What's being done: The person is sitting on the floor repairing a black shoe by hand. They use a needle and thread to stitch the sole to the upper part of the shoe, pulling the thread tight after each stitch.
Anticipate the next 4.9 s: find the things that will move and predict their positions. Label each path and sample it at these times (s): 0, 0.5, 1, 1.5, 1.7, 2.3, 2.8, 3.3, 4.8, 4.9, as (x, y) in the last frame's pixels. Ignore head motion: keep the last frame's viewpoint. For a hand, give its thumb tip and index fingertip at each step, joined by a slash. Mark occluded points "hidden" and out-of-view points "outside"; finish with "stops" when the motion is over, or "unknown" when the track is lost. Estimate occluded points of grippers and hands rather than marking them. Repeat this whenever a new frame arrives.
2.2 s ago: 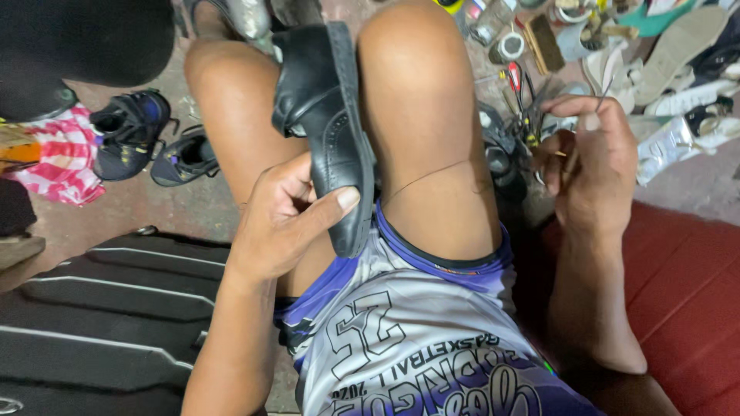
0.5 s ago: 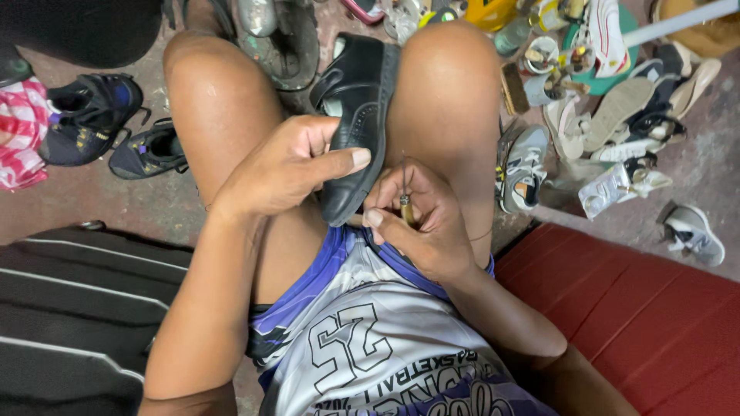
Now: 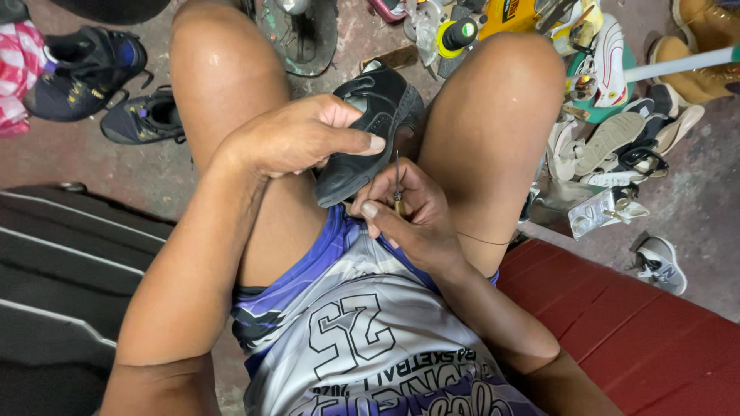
black leather strap shoe: (370, 129) (365, 118) (366, 114) (371, 101) (355, 90) (350, 83) (363, 95) (364, 96) (380, 132) (387, 135)
wooden-handled stitching awl: (399, 201) (386, 200) (386, 197) (442, 220) (443, 226) (448, 224) (449, 216) (452, 207) (492, 202) (497, 204)
black sewing thread: (476, 239) (456, 235) (455, 235) (425, 203) (425, 203) (425, 203) (425, 203) (425, 203) (309, 147) (325, 143)
left hand: (376, 144)/(355, 162) (369, 154)/(356, 162) (366, 151)/(355, 160) (365, 186)/(371, 167) (363, 193)/(365, 172) (372, 193)/(376, 166) (392, 197)/(385, 185) (402, 195)/(382, 191) (364, 199)/(355, 172) (360, 197)/(351, 182)
right hand: (367, 205)/(379, 196) (353, 204)/(365, 198) (355, 199)/(366, 196) (428, 219)/(418, 197) (422, 218)/(411, 194) (426, 207)/(412, 187) (449, 224)/(435, 188) (452, 210)/(440, 181) (465, 199)/(461, 189) (470, 203)/(467, 190)

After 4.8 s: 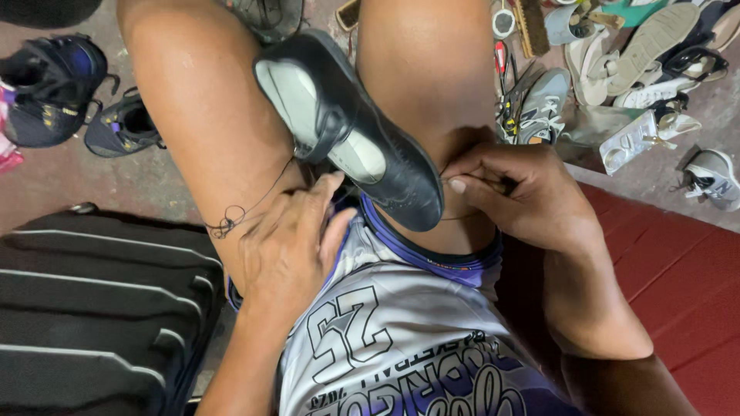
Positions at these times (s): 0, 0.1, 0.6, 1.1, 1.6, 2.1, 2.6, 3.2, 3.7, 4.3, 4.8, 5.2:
black leather strap shoe: (347, 129) (354, 133) (356, 136) (358, 139) (374, 195) (371, 180) (363, 185) (393, 173) (375, 171) (370, 176) (365, 176) (381, 168)
wooden-handled stitching awl: (486, 181) (490, 185) (486, 188) (463, 199) (466, 234) (460, 223) (460, 218) (498, 226) (508, 222) (485, 242) (536, 232) (514, 215)
black sewing thread: (249, 210) (268, 198) (296, 172) (303, 172) (292, 179) (291, 163) (313, 163) (453, 206) (508, 177) (476, 183) (489, 214) (487, 199)
left hand: (344, 213)/(327, 188) (340, 211)/(326, 198) (334, 173)/(344, 171) (363, 193)/(359, 199) (376, 237)/(365, 248) (379, 226)/(381, 231) (380, 227)/(388, 219) (404, 229)/(402, 205) (422, 221)/(419, 209) (366, 226)/(381, 194) (372, 229)/(389, 197) (438, 263)/(446, 196)
right hand: (455, 184)/(449, 173) (460, 189)/(455, 176) (470, 188)/(450, 172) (472, 206)/(451, 187) (478, 252)/(453, 228) (455, 240)/(448, 225) (441, 236)/(471, 228) (465, 226)/(489, 225) (470, 262)/(457, 208) (446, 235)/(435, 207) (504, 247)/(503, 251) (485, 220)/(482, 232)

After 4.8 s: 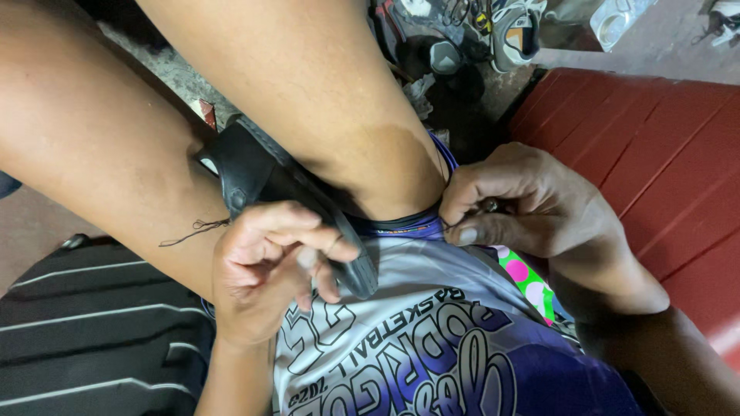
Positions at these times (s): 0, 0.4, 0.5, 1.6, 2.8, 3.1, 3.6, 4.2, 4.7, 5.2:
wooden-handled stitching awl: (490, 206) (452, 201) (479, 187) (395, 217) (503, 154) (660, 5) (409, 211) (450, 210) (483, 208) (449, 216)
black sewing thread: (399, 235) (392, 222) (399, 225) (368, 233) (404, 206) (401, 204) (383, 240) (402, 218) (393, 245) (188, 247)
left hand: (312, 249)/(317, 210) (389, 268)/(373, 196) (377, 252)/(353, 188) (399, 264)/(333, 160) (396, 269)/(331, 163) (395, 269)/(334, 166) (391, 267)/(294, 163) (387, 270)/(312, 165) (396, 258)/(323, 142) (284, 243)/(276, 228)
right hand: (454, 236)/(459, 235) (416, 221)/(424, 227) (446, 198)/(450, 215) (367, 250)/(372, 232) (446, 170)/(451, 161) (601, 21)/(586, 22) (380, 211)/(357, 186) (595, 22)/outside (461, 198)/(427, 161) (427, 246)/(389, 179)

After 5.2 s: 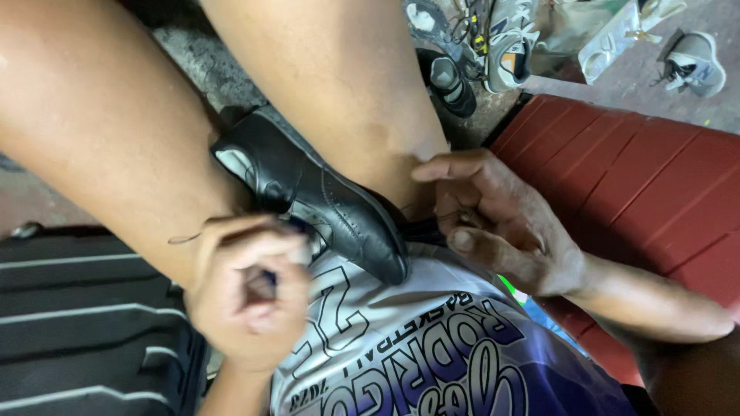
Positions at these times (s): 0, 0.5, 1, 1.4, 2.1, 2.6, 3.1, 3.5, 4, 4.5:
black leather strap shoe: (310, 194) (314, 196) (310, 198) (302, 195) (293, 190) (296, 189) (297, 190) (303, 194) (279, 190) (281, 190)
wooden-handled stitching awl: (468, 217) (433, 229) (435, 234) (426, 232) (476, 249) (464, 228) (426, 215) (421, 199) (454, 204) (425, 249)
black sewing thread: (185, 239) (221, 234) (225, 234) (227, 240) (209, 252) (212, 248) (214, 252) (216, 260) (213, 250) (213, 250)
left hand: (295, 239)/(291, 222) (341, 240)/(330, 223) (216, 268)/(194, 317) (215, 273)/(221, 275) (322, 237)/(310, 235) (311, 243)/(285, 269) (333, 243)/(319, 235) (327, 253)/(320, 247) (359, 270)/(355, 256) (360, 269)/(359, 248)
right hand: (443, 247)/(409, 178) (389, 266)/(383, 195) (389, 263)/(378, 198) (384, 265)/(374, 198) (429, 290)/(408, 194) (420, 239)/(430, 237) (417, 220)/(421, 239) (409, 203)/(417, 227) (440, 201)/(419, 188) (414, 252)/(386, 235)

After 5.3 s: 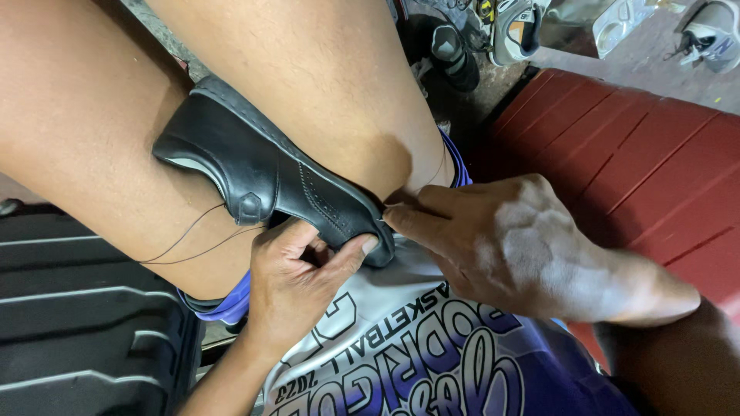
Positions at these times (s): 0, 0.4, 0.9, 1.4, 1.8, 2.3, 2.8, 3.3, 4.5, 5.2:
black leather strap shoe: (273, 171) (274, 171) (279, 174) (290, 177) (277, 181) (280, 181) (269, 171) (274, 179) (277, 170) (273, 169)
wooden-handled stitching awl: (410, 222) (401, 226) (432, 213) (438, 206) (419, 226) (403, 232) (392, 231) (398, 216) (464, 208) (443, 221)
black sewing thread: (194, 243) (194, 243) (184, 242) (170, 253) (172, 253) (182, 242) (172, 240) (168, 246) (424, 204) (392, 196)
left hand: (368, 242)/(351, 240) (372, 238)/(354, 234) (209, 297)/(213, 288) (291, 261)/(276, 256) (281, 248)/(293, 235) (317, 239)/(328, 236) (326, 223)/(342, 222) (324, 229)/(331, 217) (387, 215)/(383, 195) (362, 220)/(363, 194)
right hand: (422, 227)/(395, 211) (399, 224)/(401, 213) (403, 226)/(402, 218) (419, 217)/(408, 206) (413, 225)/(408, 219) (416, 234)/(406, 226) (403, 236)/(391, 227) (392, 235)/(429, 215) (424, 224)/(454, 204) (400, 271)/(392, 194)

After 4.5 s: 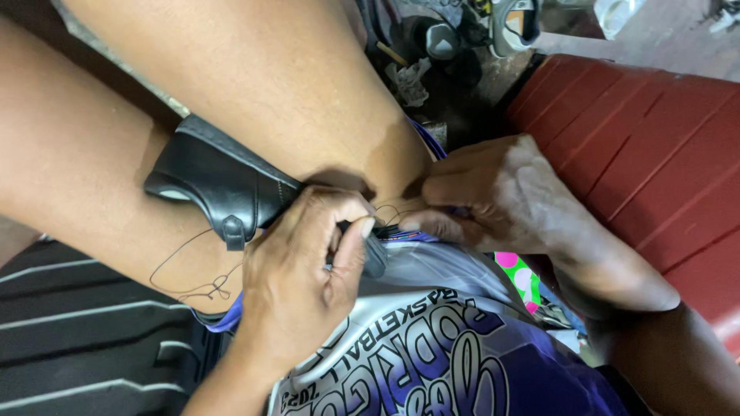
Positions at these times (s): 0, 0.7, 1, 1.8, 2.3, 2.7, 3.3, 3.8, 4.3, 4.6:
wooden-handled stitching awl: (445, 210) (423, 226) (469, 227) (587, 63) (449, 208) (414, 227) (401, 218) (400, 223) (393, 226) (439, 216)
black sewing thread: (387, 215) (355, 209) (396, 240) (398, 196) (171, 259) (195, 254) (201, 262) (180, 267) stops
left hand: (366, 225)/(357, 206) (341, 231)/(339, 206) (355, 258)/(352, 179) (394, 268)/(324, 143) (261, 279)/(273, 279) (302, 261)/(276, 281) (161, 296)/(173, 301) (302, 231)/(294, 228) (300, 237)/(275, 270) (296, 249)/(282, 258)
right hand: (405, 230)/(437, 207) (384, 278)/(372, 203) (428, 262)/(427, 258) (558, 103)/(551, 77) (434, 214)/(401, 179) (372, 273)/(366, 191) (363, 258)/(353, 201) (363, 264)/(348, 195) (367, 274)/(355, 190) (394, 235)/(405, 228)

